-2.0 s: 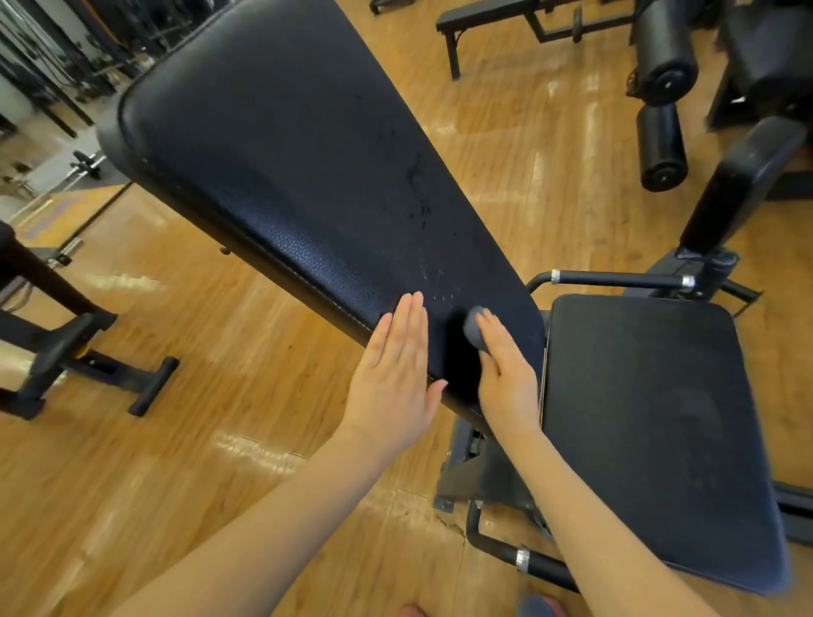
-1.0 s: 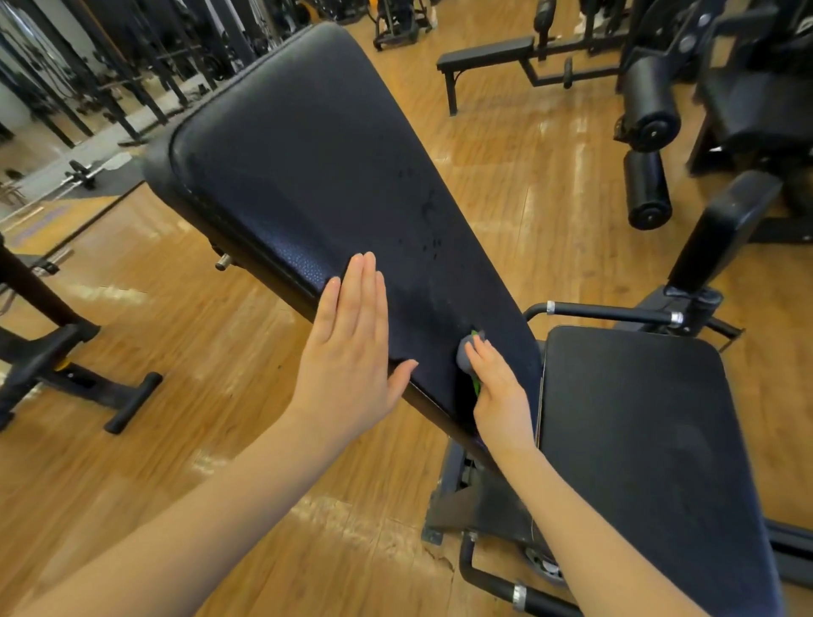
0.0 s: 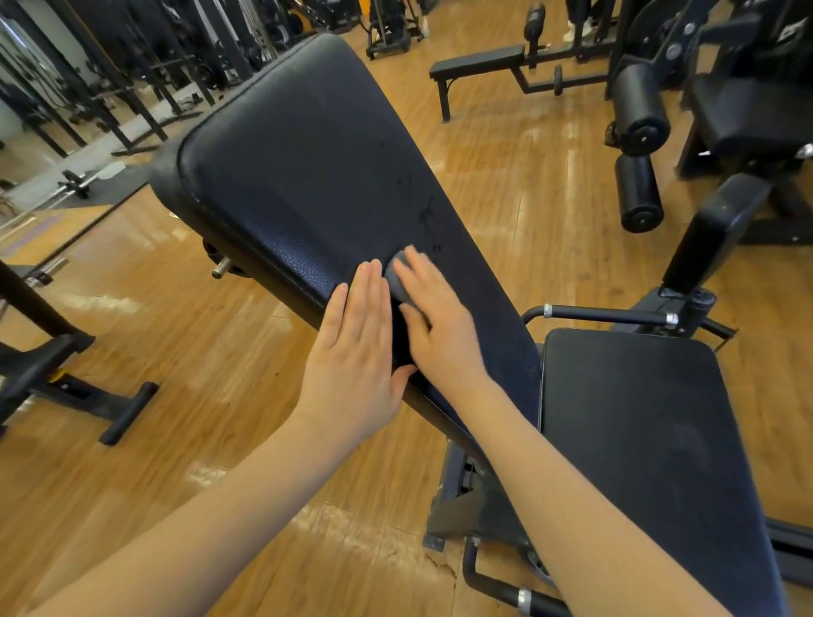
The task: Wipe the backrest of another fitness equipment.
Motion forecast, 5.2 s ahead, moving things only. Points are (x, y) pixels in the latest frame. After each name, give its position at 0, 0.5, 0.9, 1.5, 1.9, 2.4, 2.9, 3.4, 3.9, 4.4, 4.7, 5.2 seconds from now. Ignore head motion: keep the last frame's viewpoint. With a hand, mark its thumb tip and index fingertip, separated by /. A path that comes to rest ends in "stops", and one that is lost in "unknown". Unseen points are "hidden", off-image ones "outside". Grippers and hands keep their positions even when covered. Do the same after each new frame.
grey and green cleaning cloth: (396, 275) (413, 263) (411, 292) (378, 262) (281, 161) (270, 169) (295, 129) (391, 229) (438, 306) (393, 234) (478, 341) (459, 307)
left hand: (419, 347)/(374, 260) (398, 314)/(342, 205) (355, 312)/(290, 197) (357, 310)/(262, 187) (352, 307)/(263, 190) (352, 311)/(251, 191) (351, 308)/(254, 195) (353, 312)/(261, 200) (381, 297)/(313, 212) (393, 290)/(333, 208) (393, 290)/(334, 213) (403, 293)/(351, 215)
right hand: (413, 302)/(404, 256) (426, 287)/(422, 239) (423, 315)/(412, 273) (395, 286)/(378, 243) (318, 191)/(292, 145) (304, 190)/(278, 151) (333, 169)/(308, 118) (413, 253)/(396, 213) (454, 329)/(439, 289) (414, 262)/(395, 215) (491, 359)/(480, 325) (471, 328)/(465, 289)

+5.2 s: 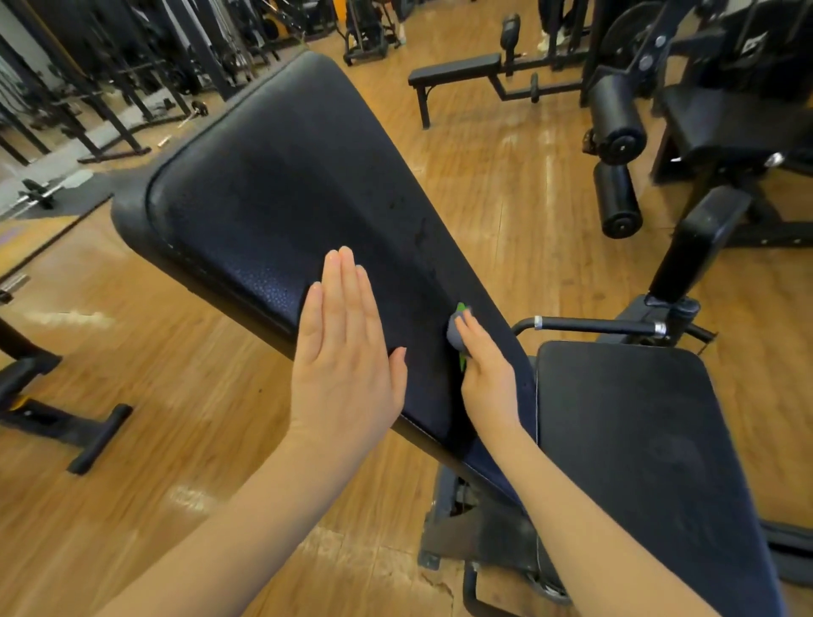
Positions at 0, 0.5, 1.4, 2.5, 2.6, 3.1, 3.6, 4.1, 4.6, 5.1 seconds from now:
grey and green cleaning cloth: (456, 332) (421, 305) (468, 348) (408, 213) (379, 225) (359, 198) (352, 156) (400, 210) (400, 220) (401, 203)
left hand: (401, 330)/(344, 250) (415, 336)/(368, 257) (435, 335)/(396, 270) (401, 299)/(347, 219) (387, 279)/(333, 193) stops
right hand: (469, 354)/(461, 314) (440, 327)/(430, 283) (486, 372)/(471, 332) (423, 241)/(413, 193) (402, 247)/(385, 201) (392, 222)/(370, 177) (390, 180)/(362, 133) (429, 230)/(406, 188) (422, 240)/(402, 197) (425, 231)/(407, 186)

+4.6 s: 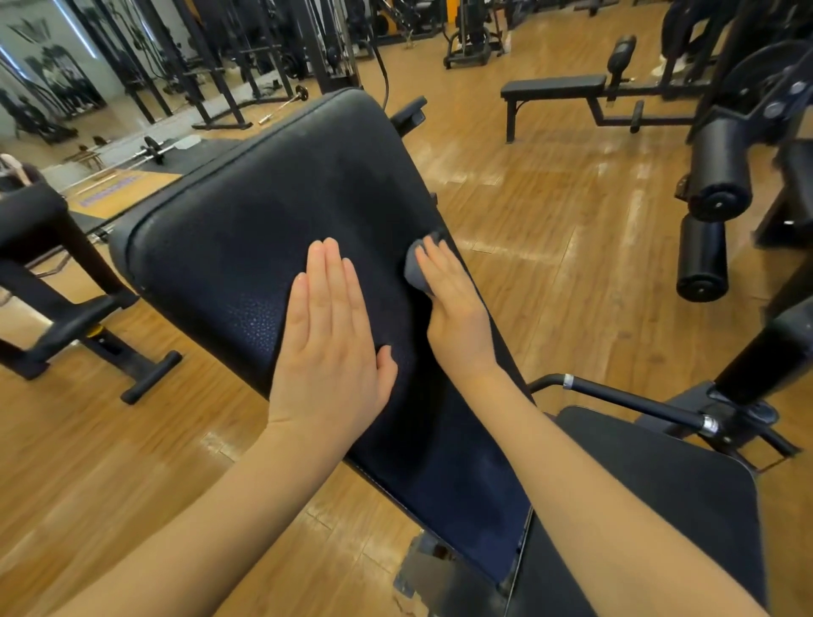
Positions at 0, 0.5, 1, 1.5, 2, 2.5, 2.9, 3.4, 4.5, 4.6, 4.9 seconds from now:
grey and green cleaning cloth: (417, 266) (424, 247) (409, 281) (438, 332) (500, 407) (422, 236) (423, 207) (485, 367) (487, 412) (504, 440) (480, 335)
left hand: (384, 326)/(330, 243) (384, 329)/(332, 242) (383, 329)/(333, 246) (387, 330)/(335, 244) (389, 330)/(338, 246) (389, 330)/(338, 245) (385, 331)/(339, 245) (390, 330)/(339, 246) (429, 383)/(398, 311) (436, 389)/(409, 319) (442, 391)/(414, 322)
right hand: (436, 290)/(422, 244) (444, 279)/(433, 232) (424, 307)/(420, 256) (458, 357)/(445, 312) (516, 430)/(504, 391) (443, 270)/(432, 224) (448, 236)/(435, 192) (499, 393)/(487, 351) (498, 442)/(492, 394) (514, 468)/(507, 422) (493, 360)/(487, 317)

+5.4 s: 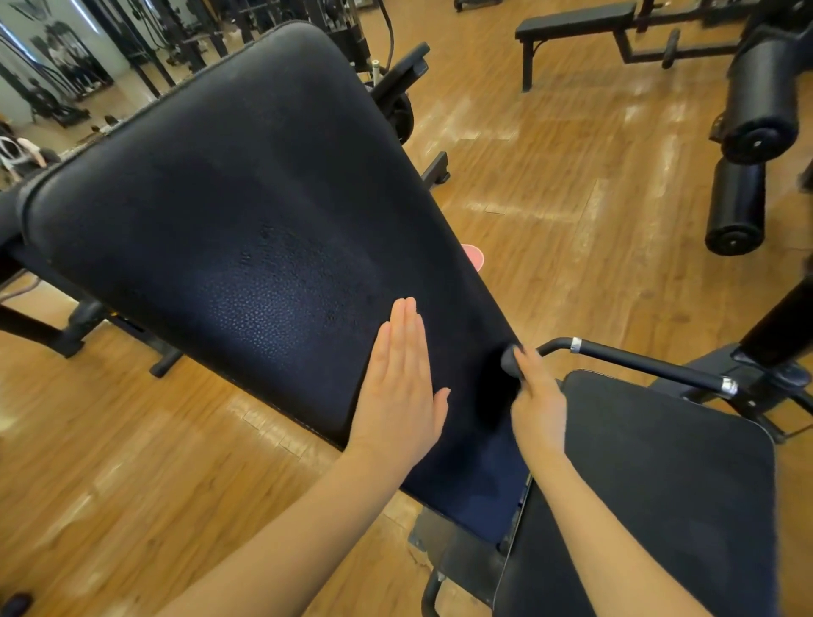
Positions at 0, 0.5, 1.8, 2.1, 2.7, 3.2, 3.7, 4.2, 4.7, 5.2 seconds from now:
grey and green cleaning cloth: (511, 361) (527, 389) (501, 473) (509, 394) (508, 458) (523, 402) (499, 474) (502, 460) (456, 445) (462, 441)
left hand: (450, 371)/(410, 301) (450, 371)/(414, 306) (479, 431)/(464, 370) (478, 436)/(466, 374) (483, 442)/(469, 376) (482, 441)/(466, 377) (482, 440)/(469, 373) (481, 441)/(469, 375) (451, 475)/(439, 402) (449, 488)/(432, 406)
right hand: (525, 381)/(518, 344) (544, 418)/(530, 377) (512, 500)/(505, 457) (516, 416)/(518, 378) (497, 460)/(515, 426) (518, 409)/(529, 382) (495, 484)/(503, 447) (497, 474)/(509, 437) (459, 458)/(461, 416) (467, 457)/(469, 416)

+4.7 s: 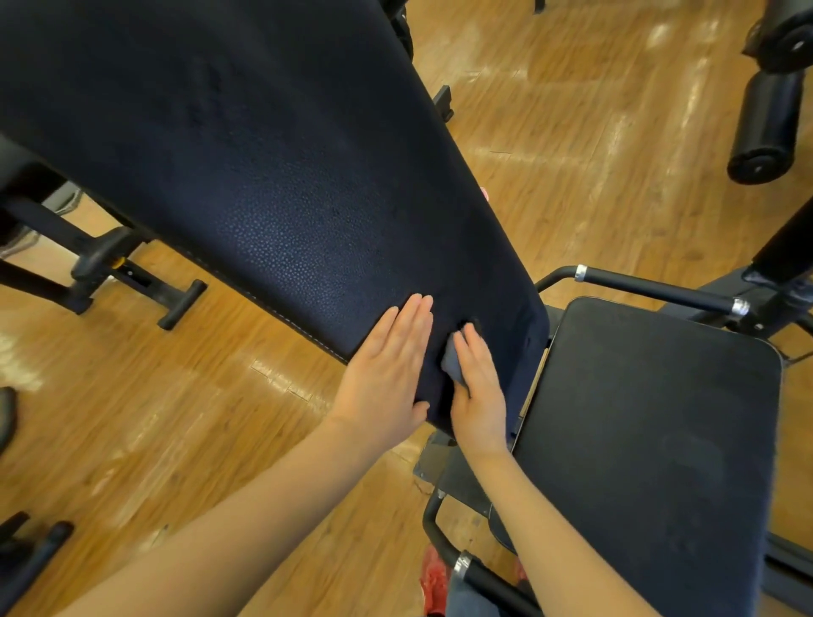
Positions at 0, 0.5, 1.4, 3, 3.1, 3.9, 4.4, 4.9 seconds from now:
grey and green cleaning cloth: (451, 357) (457, 354) (461, 387) (521, 341) (506, 395) (519, 381) (526, 373) (532, 330)
left hand: (444, 381)/(429, 300) (443, 395)/(422, 306) (456, 392)/(422, 303) (487, 392)/(466, 321) (487, 392)/(467, 320) unknown
right hand: (454, 371)/(456, 328) (463, 370)/(465, 327) (458, 398)/(474, 360) (522, 351)/(526, 328) (507, 406)/(511, 376) unknown

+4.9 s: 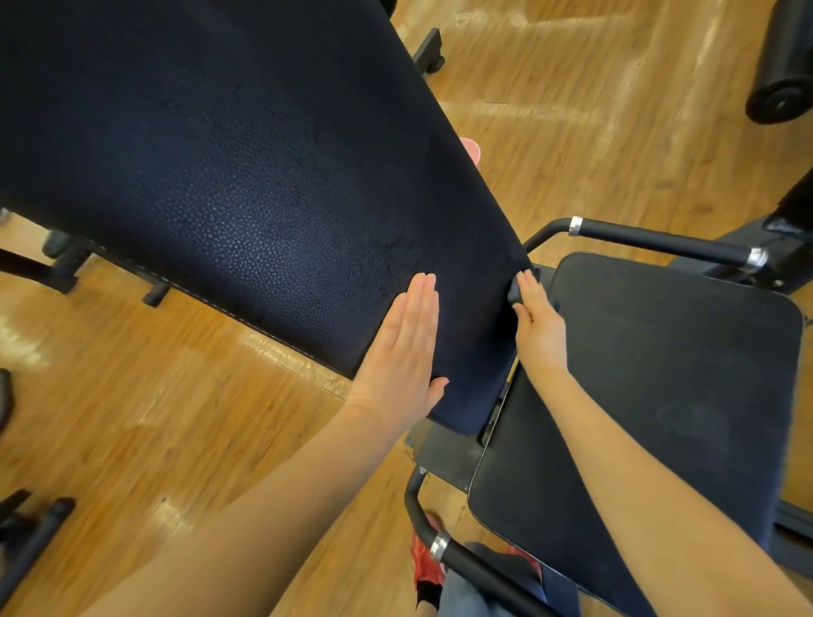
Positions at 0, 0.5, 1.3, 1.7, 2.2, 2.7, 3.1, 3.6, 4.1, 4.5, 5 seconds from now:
grey and green cleaning cloth: (516, 290) (505, 326) (468, 288) (389, 230) (313, 155) outside (215, 45) (229, 65) (258, 160) (253, 382) (117, 394)
left hand: (456, 362)/(430, 283) (460, 362)/(430, 280) (410, 304)/(377, 212) (312, 226)/(235, 82) (193, 159)/outside (98, 116)/outside (125, 118)/outside (104, 101)/outside (104, 164)/outside (162, 398)/(82, 291) (86, 406)/(50, 334)
right hand: (521, 305)/(523, 268) (514, 346)/(513, 304) (469, 302)/(471, 256) (390, 248)/(387, 189) (320, 176)/(306, 104) outside (218, 78)/outside (236, 101)/outside (271, 187)/(248, 97) (270, 403)/(240, 330) (115, 375)/(84, 330)

